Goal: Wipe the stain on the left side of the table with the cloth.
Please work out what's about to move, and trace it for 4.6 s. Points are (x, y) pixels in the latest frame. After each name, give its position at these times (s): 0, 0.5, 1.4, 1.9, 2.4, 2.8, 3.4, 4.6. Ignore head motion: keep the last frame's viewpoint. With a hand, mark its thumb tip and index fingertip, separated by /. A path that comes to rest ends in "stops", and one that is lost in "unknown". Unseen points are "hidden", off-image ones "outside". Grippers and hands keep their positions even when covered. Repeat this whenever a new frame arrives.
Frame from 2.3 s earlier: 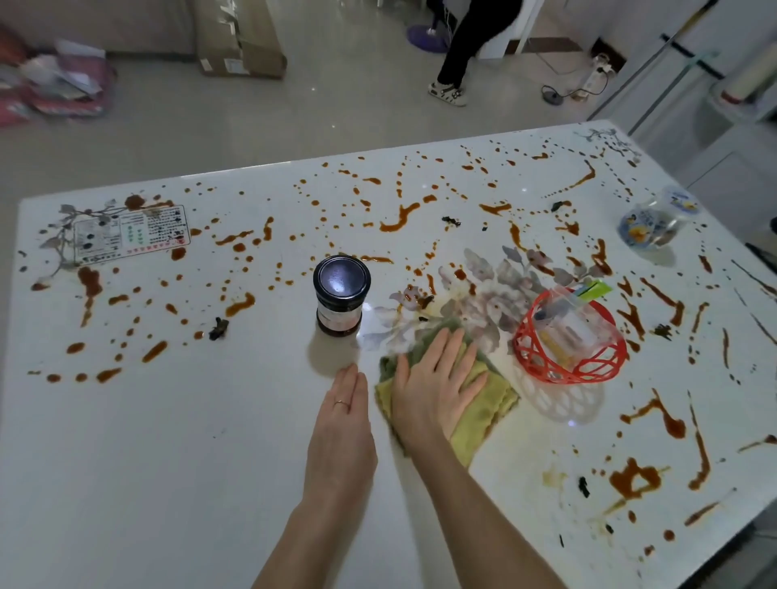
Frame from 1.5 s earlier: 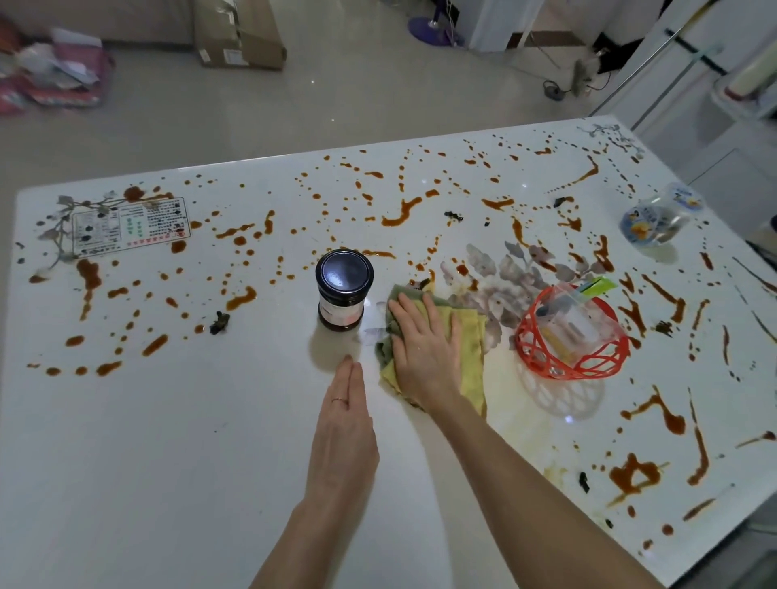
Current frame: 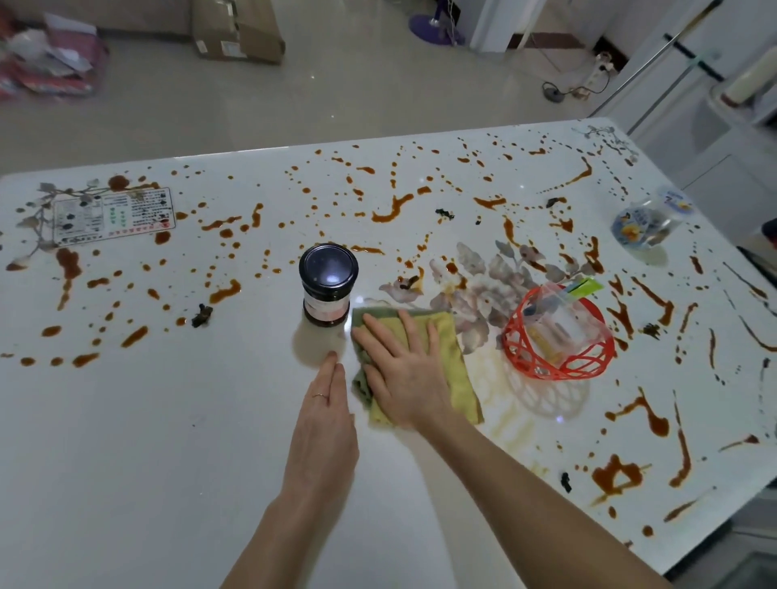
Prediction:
yellow and green cleaning cloth: (415, 367) (441, 361) (484, 428) (508, 456) (525, 466) (418, 370) (417, 459) (460, 475)
left hand: (342, 406)/(331, 353) (343, 409)/(333, 353) (346, 408)/(335, 354) (341, 405)/(332, 353) (343, 411)/(334, 357) (344, 410)/(332, 354) (311, 413)/(315, 362) (383, 430)/(388, 424)
right hand: (366, 363)/(360, 332) (402, 329)/(431, 304) (444, 386)/(489, 374) (476, 409)/(516, 392) (491, 423)/(533, 406) (378, 356)/(382, 317) (372, 477)/(349, 432) (417, 448)/(450, 404)

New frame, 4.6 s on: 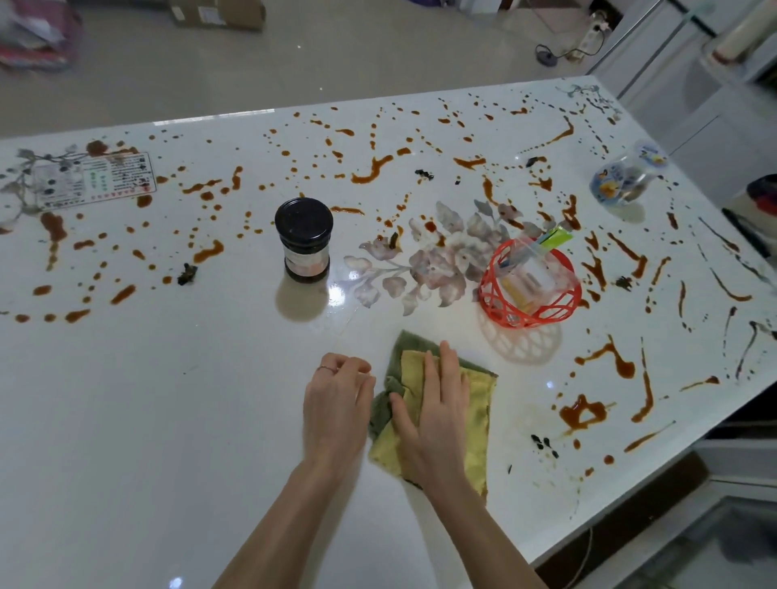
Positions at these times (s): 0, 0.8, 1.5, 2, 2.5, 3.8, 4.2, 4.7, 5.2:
yellow and green cleaning cloth: (435, 413) (377, 357) (378, 358) (444, 427) (477, 431) (493, 507) (515, 492) (428, 503) (502, 495)
left hand: (363, 374)/(367, 369) (287, 378)/(302, 358) (322, 382)/(334, 363) (379, 402)/(386, 386) (356, 438)/(353, 390) (398, 479)/(396, 428) (384, 487)/(381, 452) (342, 463)/(336, 425) (355, 470)/(347, 442)
right hand: (395, 390)/(427, 351) (324, 350)/(331, 314) (327, 364)/(327, 324) (385, 425)/(397, 375) (430, 418)/(443, 373) (434, 541)/(432, 468) (461, 522)/(456, 456) (367, 536)/(371, 465) (461, 561)/(441, 493)

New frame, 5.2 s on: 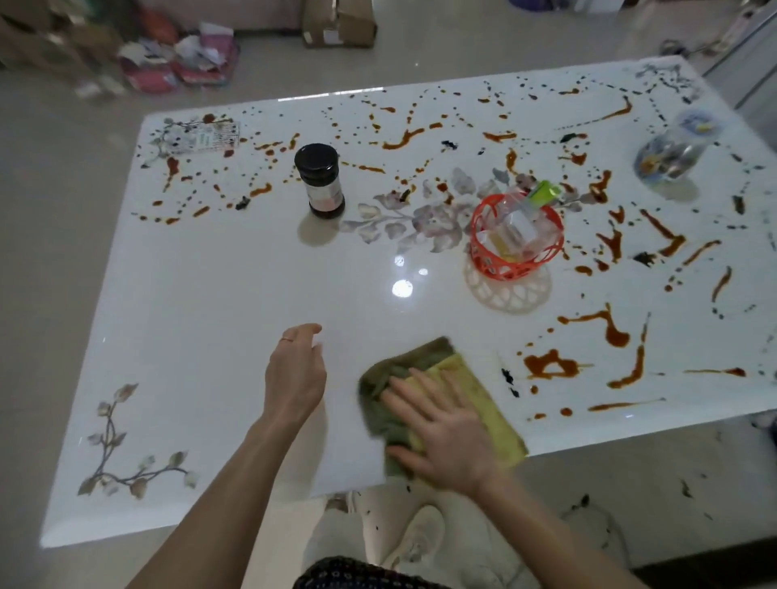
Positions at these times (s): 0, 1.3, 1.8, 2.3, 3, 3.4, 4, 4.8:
yellow and green cleaning cloth: (439, 407) (453, 386) (534, 367) (551, 387) (628, 378) (621, 372) (571, 374) (512, 343)
left hand: (312, 343)/(315, 327) (354, 335)/(364, 307) (351, 328)/(361, 307) (427, 347)/(429, 321) (427, 335)/(416, 319) (428, 339)/(418, 320) (416, 356)/(420, 327) (416, 329)/(426, 318)
right hand: (388, 446)/(386, 391) (400, 395)/(392, 352) (483, 350)/(492, 318) (500, 379)/(503, 341) (594, 367)/(583, 337) (588, 366)/(575, 335) (527, 364)/(530, 330) (471, 319)/(487, 296)

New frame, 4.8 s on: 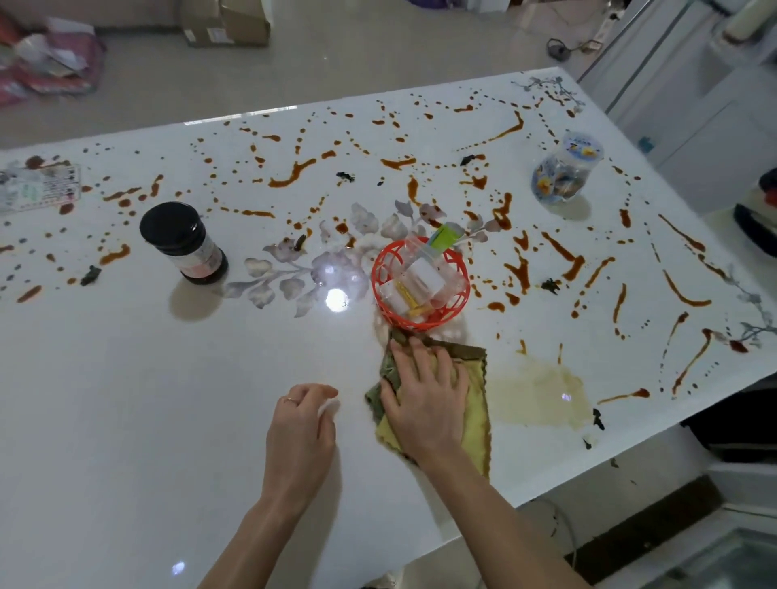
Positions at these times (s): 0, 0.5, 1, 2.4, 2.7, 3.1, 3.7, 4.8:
yellow and green cleaning cloth: (433, 402) (494, 390) (510, 381) (585, 419) (623, 373) (610, 375) (587, 372) (525, 333)
left hand: (324, 412)/(335, 397) (357, 393)/(369, 374) (387, 398)/(400, 381) (447, 416)/(451, 396) (450, 423)/(449, 394) (452, 416)/(450, 390) (452, 421)/(452, 400) (464, 368)/(472, 347)
right hand: (388, 382)/(403, 350) (450, 369)/(460, 343) (466, 361)/(475, 328) (543, 426)/(532, 387) (582, 364)/(574, 334) (569, 381)/(553, 351) (547, 368)/(535, 339) (481, 338)/(470, 311)

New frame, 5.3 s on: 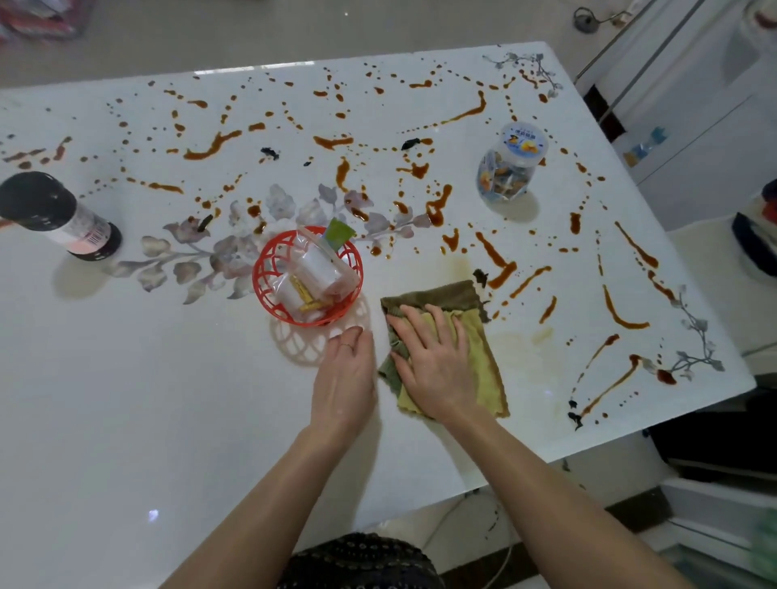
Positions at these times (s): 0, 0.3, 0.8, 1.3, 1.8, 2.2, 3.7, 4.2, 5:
yellow and green cleaning cloth: (442, 351) (445, 326) (472, 337) (455, 320) (436, 278) (414, 266) (466, 259) (487, 270) (486, 326)
left hand: (347, 375)/(363, 343) (345, 380)/(362, 352) (346, 379)/(362, 354) (372, 355)/(375, 330) (374, 342)/(367, 299) (379, 333)/(380, 300) (380, 345)/(387, 314) (382, 348)/(387, 313) (385, 345)/(382, 309)
right hand: (398, 355)/(397, 323) (402, 320)/(406, 289) (427, 325)/(437, 294) (408, 321)/(407, 288) (391, 270)/(390, 244) (372, 271)/(360, 248) (432, 238)/(459, 209) (451, 245)/(473, 218) (443, 313)/(453, 281)

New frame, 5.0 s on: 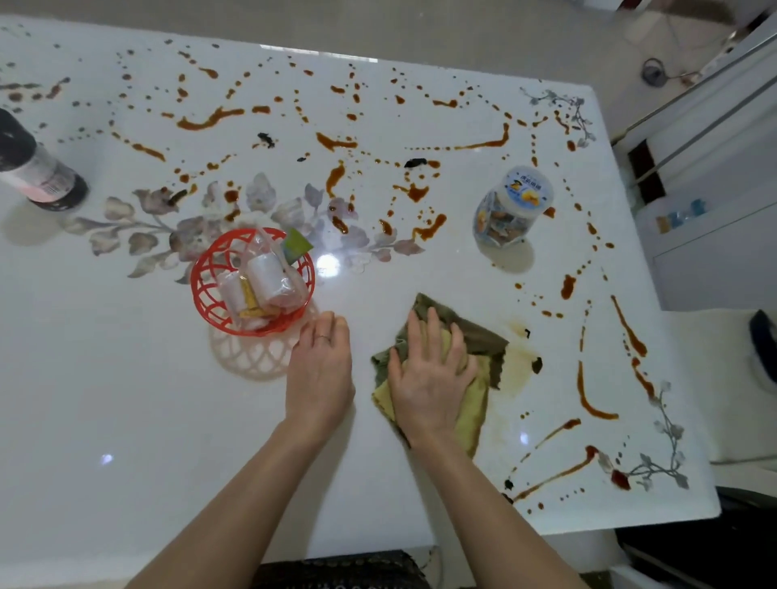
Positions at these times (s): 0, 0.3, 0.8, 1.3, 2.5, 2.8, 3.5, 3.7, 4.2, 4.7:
yellow and green cleaning cloth: (439, 375) (461, 383) (408, 415) (414, 442) (450, 470) (469, 433) (473, 423) (472, 423) stops
left hand: (324, 371)/(333, 330) (321, 370)/(332, 331) (324, 369)/(335, 325) (324, 363)/(336, 321) (333, 441)/(355, 397) (333, 434)/(353, 395) (397, 382)/(412, 345) (437, 354)/(434, 338) (448, 353)/(456, 333) (443, 384)/(457, 358)
right hand: (397, 350)/(419, 318) (422, 353)/(447, 325) (355, 397)/(376, 354) (362, 430)/(381, 382) (422, 443)/(438, 404) (460, 404)/(481, 368) (457, 393)/(456, 372) (439, 402)/(474, 371) (430, 405)/(470, 392) (442, 398)/(446, 402)

